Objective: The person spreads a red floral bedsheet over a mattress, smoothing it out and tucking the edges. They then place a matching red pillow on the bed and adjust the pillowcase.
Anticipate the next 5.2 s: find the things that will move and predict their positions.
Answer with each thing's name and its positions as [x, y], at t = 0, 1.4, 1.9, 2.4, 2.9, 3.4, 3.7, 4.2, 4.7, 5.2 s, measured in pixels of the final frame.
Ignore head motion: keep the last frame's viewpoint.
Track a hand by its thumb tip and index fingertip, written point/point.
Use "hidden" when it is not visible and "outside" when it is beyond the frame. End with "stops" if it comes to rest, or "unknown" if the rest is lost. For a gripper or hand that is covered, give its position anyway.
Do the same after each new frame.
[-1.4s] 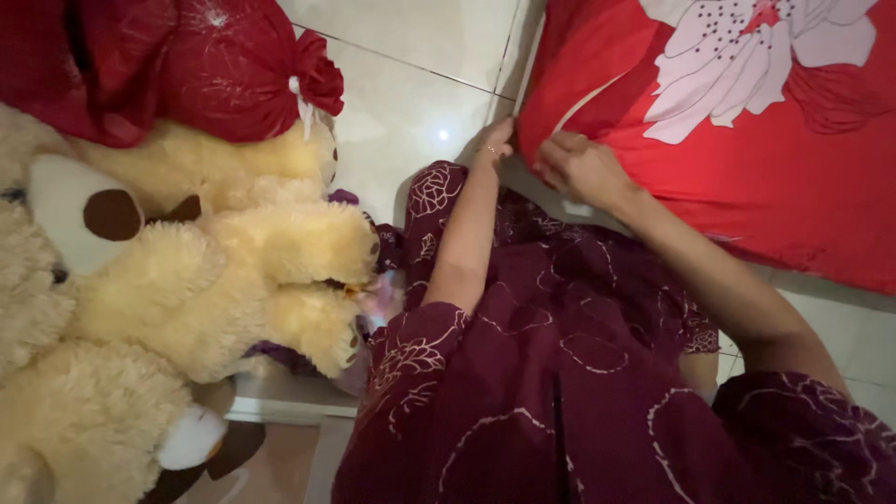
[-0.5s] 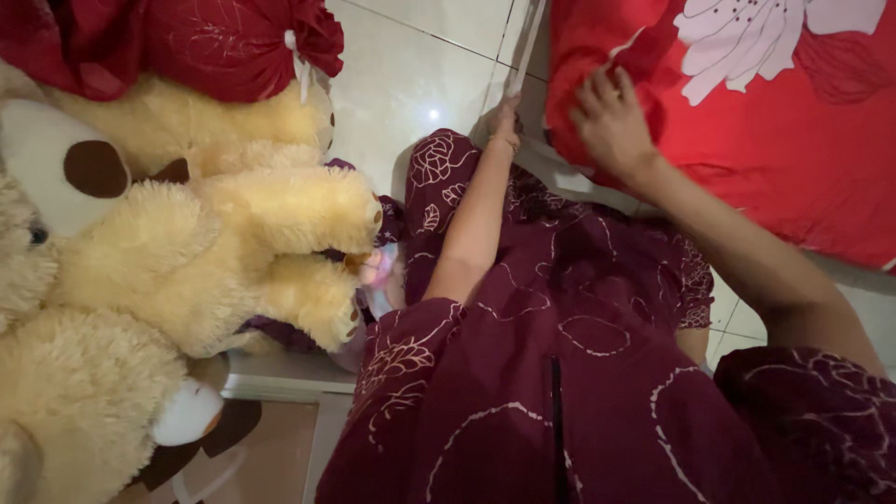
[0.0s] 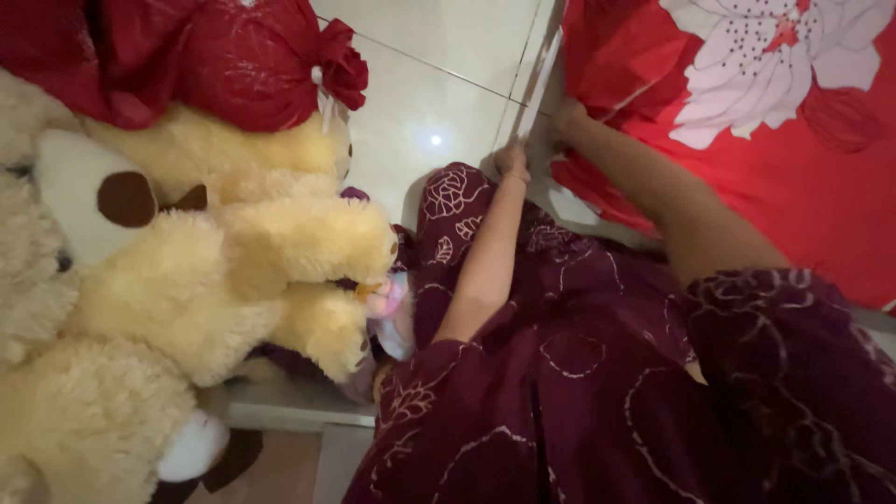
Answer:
red floral bedsheet: [749, 119] [755, 98] [765, 147] [778, 152] [775, 139] [810, 116] [829, 124] [868, 107] outside outside
left hand: [527, 124]/[527, 133] [554, 112]/[552, 116] [558, 104]/[565, 102] [541, 129]/[539, 133] [540, 126]/[536, 123] [589, 63]/[579, 57] outside outside outside outside
right hand: [553, 151]/[553, 137] [576, 66]/[572, 55] [595, 210]/[603, 217] [586, 229]/[580, 218] [692, 154]/[699, 126] [618, 52]/[635, 0] [757, 57]/[770, 12] outside outside outside

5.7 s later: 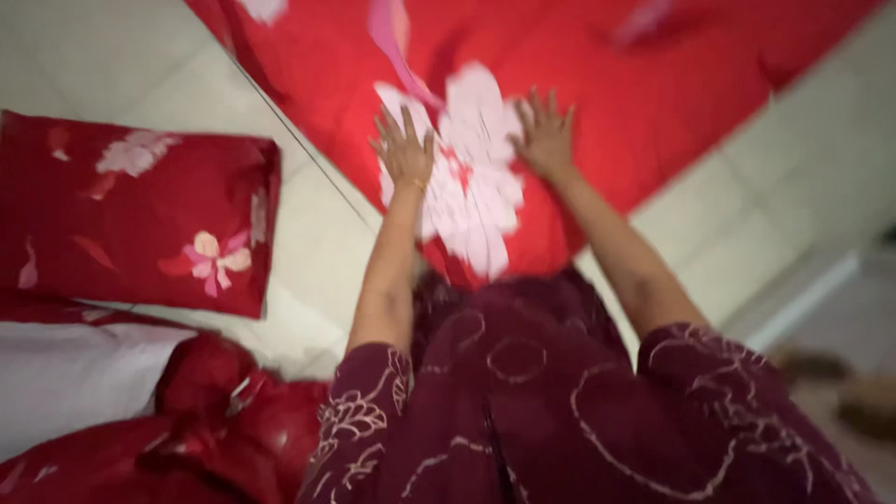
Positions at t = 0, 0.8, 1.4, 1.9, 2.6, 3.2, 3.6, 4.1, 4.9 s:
red floral bedsheet: [518, 91] [486, 166] [502, 150] [489, 146] [476, 121] [539, 165] [562, 164] [564, 132] [557, 133]
left hand: [431, 133]/[404, 109] [547, 264]/[544, 263] [561, 257]/[568, 245] [574, 254]/[565, 253] [638, 201]/[633, 197] [457, 198]/[425, 182] [392, 229]/[399, 224] [398, 225]/[404, 218] [398, 199]/[368, 189]
right hand: [508, 138]/[520, 99] [634, 188]/[624, 181] [668, 162]/[657, 155] [701, 156]/[675, 158] [733, 122]/[721, 123] [539, 211]/[537, 169] [534, 320]/[508, 299] [470, 300]/[449, 265] [485, 308]/[457, 281]

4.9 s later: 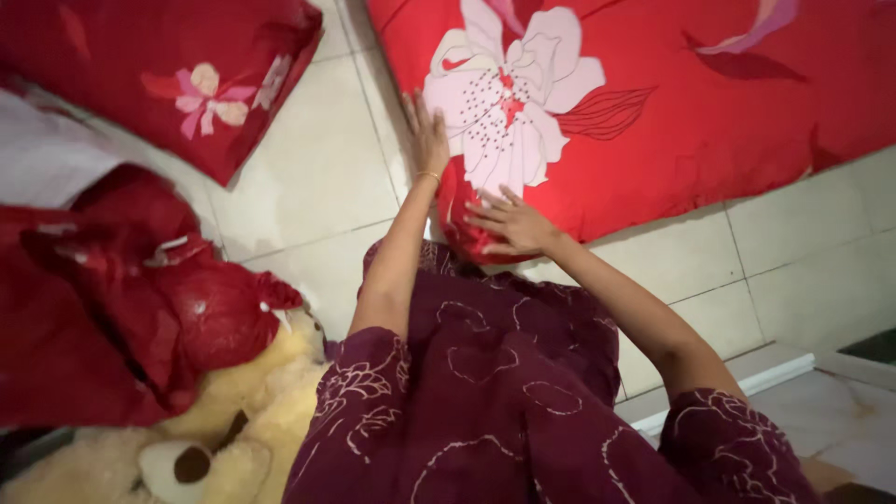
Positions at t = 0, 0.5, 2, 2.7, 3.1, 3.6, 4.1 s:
red floral bedsheet: [630, 105] [618, 95] [604, 77] [573, 59] [547, 88] stops
large red floral pillow: [70, 322] [70, 322] [70, 322] [70, 322] [70, 322] [43, 340] [27, 320]
left hand: [443, 107]/[417, 87] [409, 116]/[414, 120] [478, 117]/[423, 101] [482, 116]/[424, 101] [451, 209]/[420, 179] [90, 234]/outside [73, 280]/[34, 258]
right hand: [484, 255]/[466, 217] [452, 217]/[436, 180] [427, 39]/outside [420, 29]/outside [435, 114]/[434, 73] [351, 189]/[332, 155] [105, 181]/[86, 154]

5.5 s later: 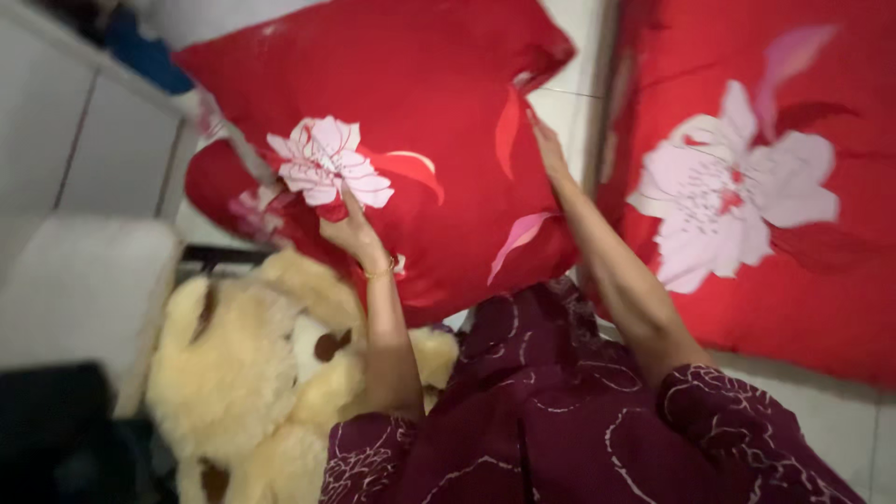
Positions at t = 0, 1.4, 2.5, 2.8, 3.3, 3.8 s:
large red floral pillow: [399, 147] [706, 202] [720, 192] [714, 194] [688, 200] [722, 161]
left hand: [343, 186]/[337, 184] [812, 200]/[818, 148] [748, 284]/[765, 239] [747, 283]/[764, 236] [706, 289]/[719, 245] [749, 234]/[718, 183]
right hand: [529, 113]/[521, 110] [828, 173]/[876, 148] [840, 272]/outside [866, 187]/outside [827, 202]/[862, 170] outside

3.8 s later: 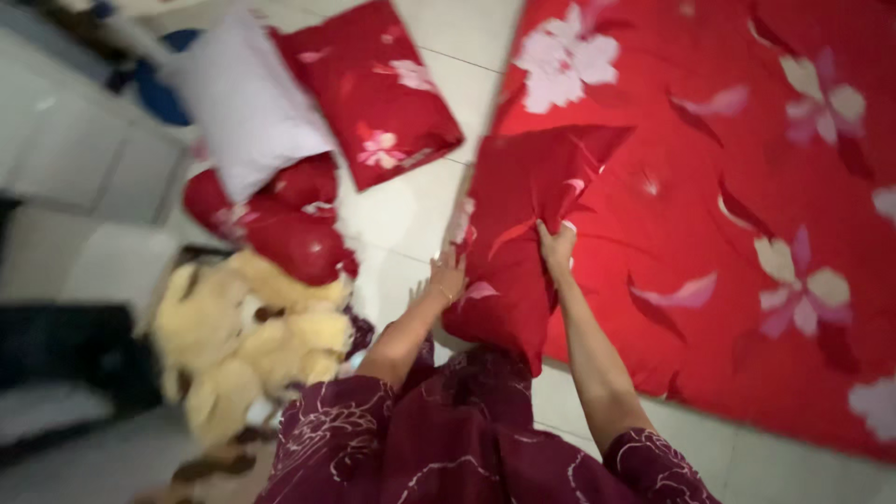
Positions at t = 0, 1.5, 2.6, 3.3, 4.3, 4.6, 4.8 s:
large red floral pillow: [518, 231] [408, 156] outside outside outside outside outside
left hand: [470, 278]/[464, 251] [310, 145]/[309, 142] outside outside outside outside outside
right hand: [536, 214]/[545, 213] [393, 118]/[381, 102] outside outside outside outside outside

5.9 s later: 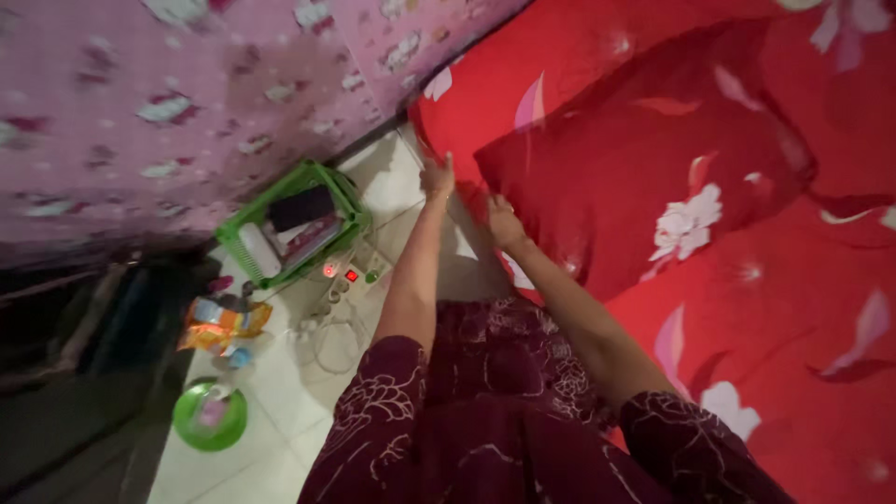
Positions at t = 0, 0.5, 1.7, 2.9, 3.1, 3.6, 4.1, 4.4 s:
red floral bedsheet: [728, 280] [645, 298] [691, 288] [638, 284] [645, 286] [668, 278] [695, 307] [695, 307]
large red floral pillow: [644, 161] [644, 161] [631, 165] [622, 166] [622, 166] [622, 166] [616, 180] [616, 174]
left hand: [453, 139]/[423, 139] [458, 110]/[416, 112] [443, 110]/[425, 104] [414, 89]/[409, 83] [416, 94]/[410, 88] [418, 104]/[415, 95] [589, 89]/[573, 73] [607, 80]/[577, 84]
right hand: [495, 225]/[488, 199] [464, 187]/[475, 144] [556, 147]/[582, 116] [459, 174]/[448, 149] [460, 173]/[460, 166] [468, 200]/[467, 185] [673, 221]/[702, 231] [687, 216]/[703, 224]

